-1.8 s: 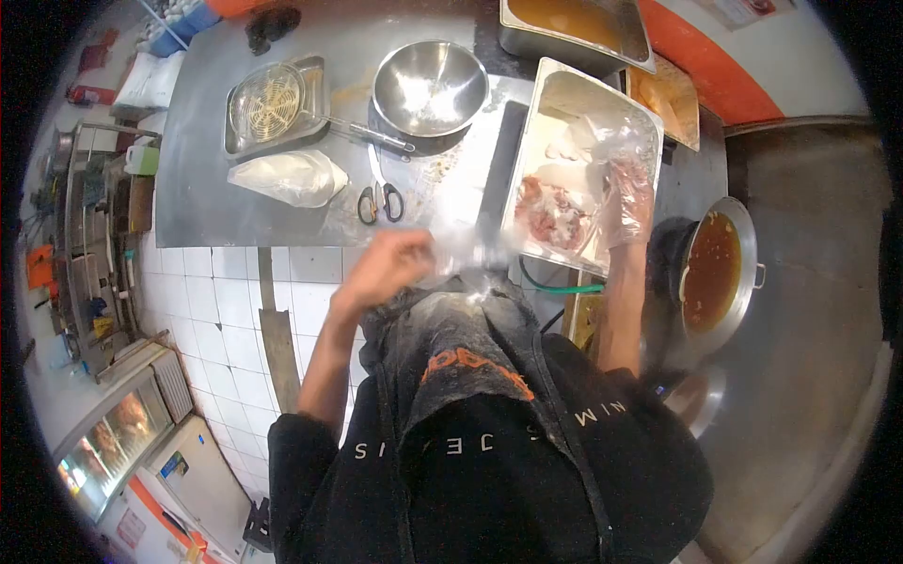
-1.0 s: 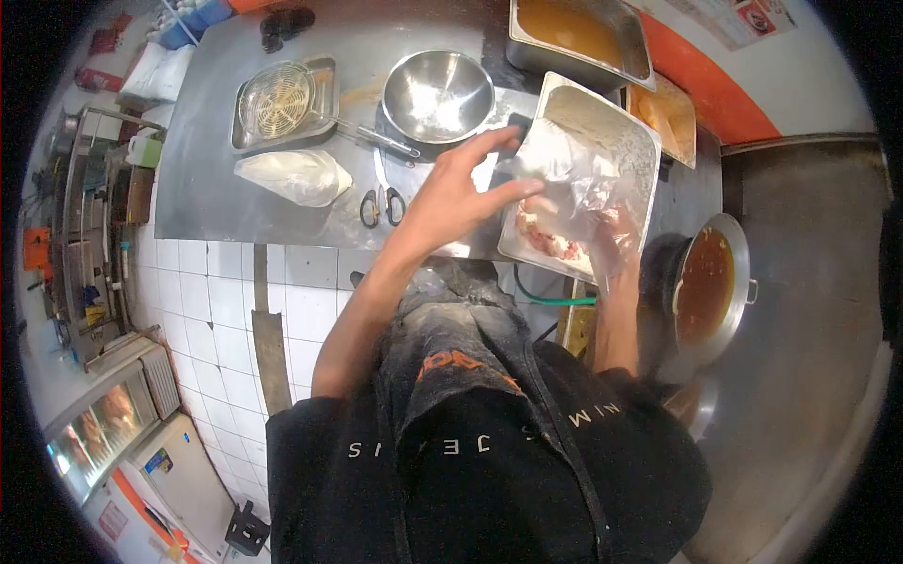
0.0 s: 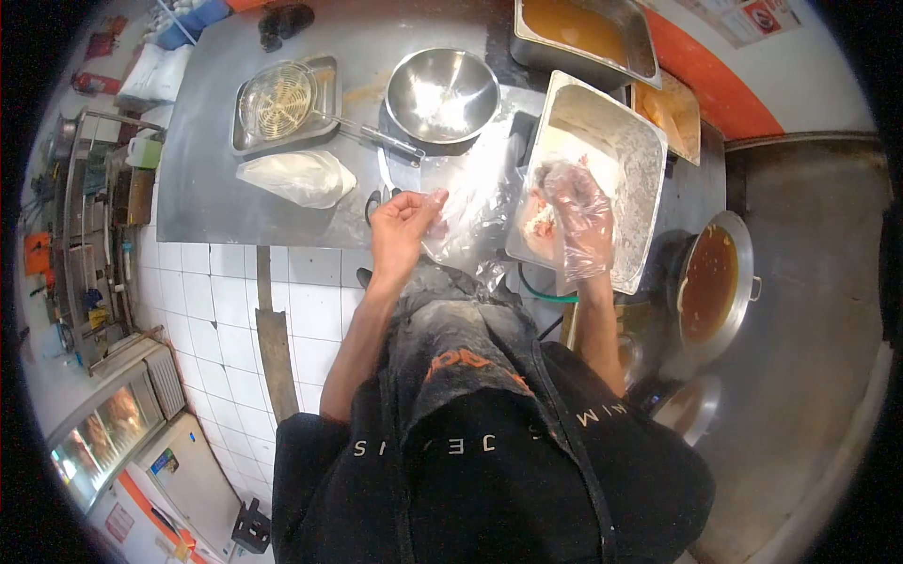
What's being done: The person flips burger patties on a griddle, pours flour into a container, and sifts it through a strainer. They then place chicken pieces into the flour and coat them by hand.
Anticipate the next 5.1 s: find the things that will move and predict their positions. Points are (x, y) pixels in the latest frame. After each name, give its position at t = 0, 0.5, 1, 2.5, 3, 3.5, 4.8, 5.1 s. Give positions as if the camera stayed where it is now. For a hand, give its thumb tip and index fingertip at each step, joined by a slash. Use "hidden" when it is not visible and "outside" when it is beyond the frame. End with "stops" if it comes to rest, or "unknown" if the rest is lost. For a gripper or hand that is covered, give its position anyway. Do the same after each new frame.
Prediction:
clear disposable plastic glove: (477, 197) (474, 207) (474, 209) (454, 212) (406, 144) (387, 125) hidden hidden
left hand: (439, 198)/(438, 205) (459, 196)/(457, 204) (459, 202)/(464, 208) (430, 207)/(425, 195) (401, 183)/(396, 184) (393, 200)/(399, 186) (217, 276)/(238, 237) (236, 266)/(251, 239)
right hand: (550, 186)/(549, 173) (478, 216)/(480, 206) (484, 208)/(489, 199) (482, 198)/(483, 179) (423, 207)/(448, 164) (418, 205)/(418, 187) (304, 206)/(312, 160) (300, 180)/(292, 161)

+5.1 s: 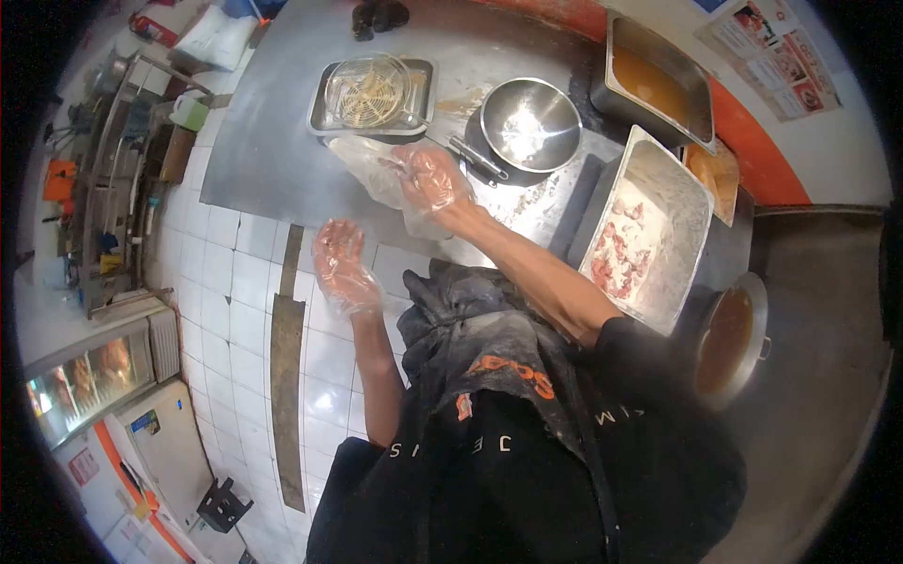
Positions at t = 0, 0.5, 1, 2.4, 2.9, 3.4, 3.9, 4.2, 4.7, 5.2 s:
clear plastic bag of flour: (375, 169) (556, 264) (668, 332) (683, 298) (695, 330) (682, 309) (691, 305) (684, 268) (404, 164) (390, 173)
left hand: (312, 244)/(329, 221) (524, 270)/(524, 217) (663, 294)/(668, 318) (657, 268)/(674, 289) (680, 296)/(690, 316) (670, 279)/(685, 300) (696, 253)/(688, 237) (568, 262)/(573, 248) (398, 223)/(383, 216) (374, 224)/(365, 214)
right hand: (399, 174)/(392, 153) (643, 269)/(652, 225) (717, 266)/(716, 249) (708, 246)/(695, 236) (737, 288)/(726, 274) (740, 286)/(739, 273) (742, 331)/(751, 319) (733, 305)/(747, 288) (439, 154)/(432, 145) (592, 182)/(616, 157)

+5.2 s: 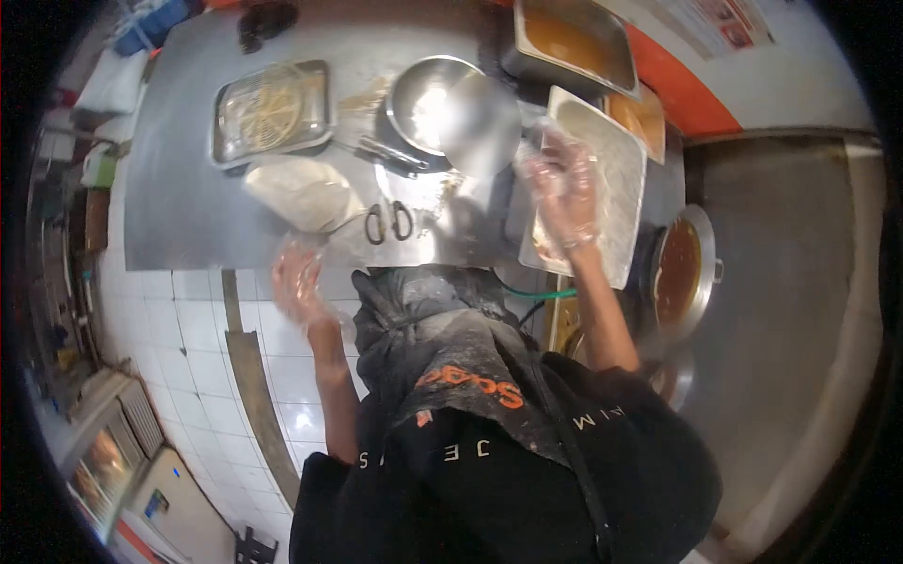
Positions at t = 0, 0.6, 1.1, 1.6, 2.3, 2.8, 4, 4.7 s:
rectangular steel flour pan: (587, 186) (597, 190) (591, 208) (581, 219) (590, 211) (591, 215) stops
left hand: (302, 257)/(290, 246) (543, 239)/(531, 211) (545, 154)/(557, 136) (545, 147)/(572, 137) (537, 183)/(539, 145) (539, 180)/(542, 151) (537, 180)/(533, 152) (546, 178)/(540, 157)
right hand: (523, 166)/(545, 134) (563, 198)/(562, 170) (542, 217)/(550, 178) (518, 230)/(519, 195) (526, 223)/(523, 201) (547, 229)/(541, 208) (540, 250)/(539, 210) (523, 237)/(521, 213)

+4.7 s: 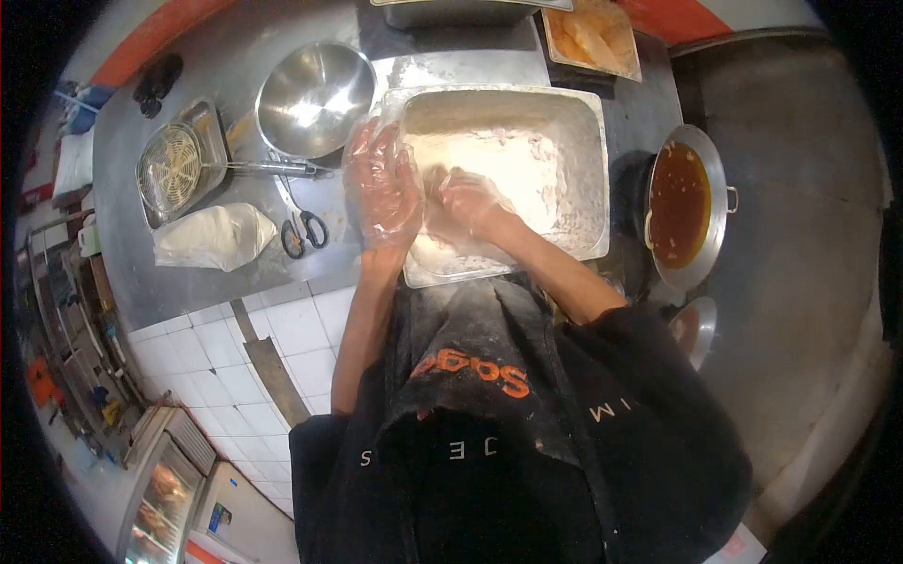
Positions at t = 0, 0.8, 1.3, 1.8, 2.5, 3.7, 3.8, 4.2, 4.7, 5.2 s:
left hand: (410, 153)/(395, 129) (407, 160)/(376, 127) (403, 157)/(387, 130) (406, 156)/(378, 127) (402, 156)/(377, 126) (404, 157)/(377, 122) (402, 156)/(376, 120) (405, 155)/(375, 123) (402, 152)/(384, 125) (403, 155)/(371, 122)
right hand: (435, 218)/(434, 187) (475, 232)/(463, 191) (502, 193)/(509, 156) (462, 192)/(471, 147) (494, 209)/(480, 193) (484, 216)/(474, 186) (495, 200)/(491, 170) (493, 200)/(499, 174) (486, 196)/(489, 165) (519, 211)/(515, 179)

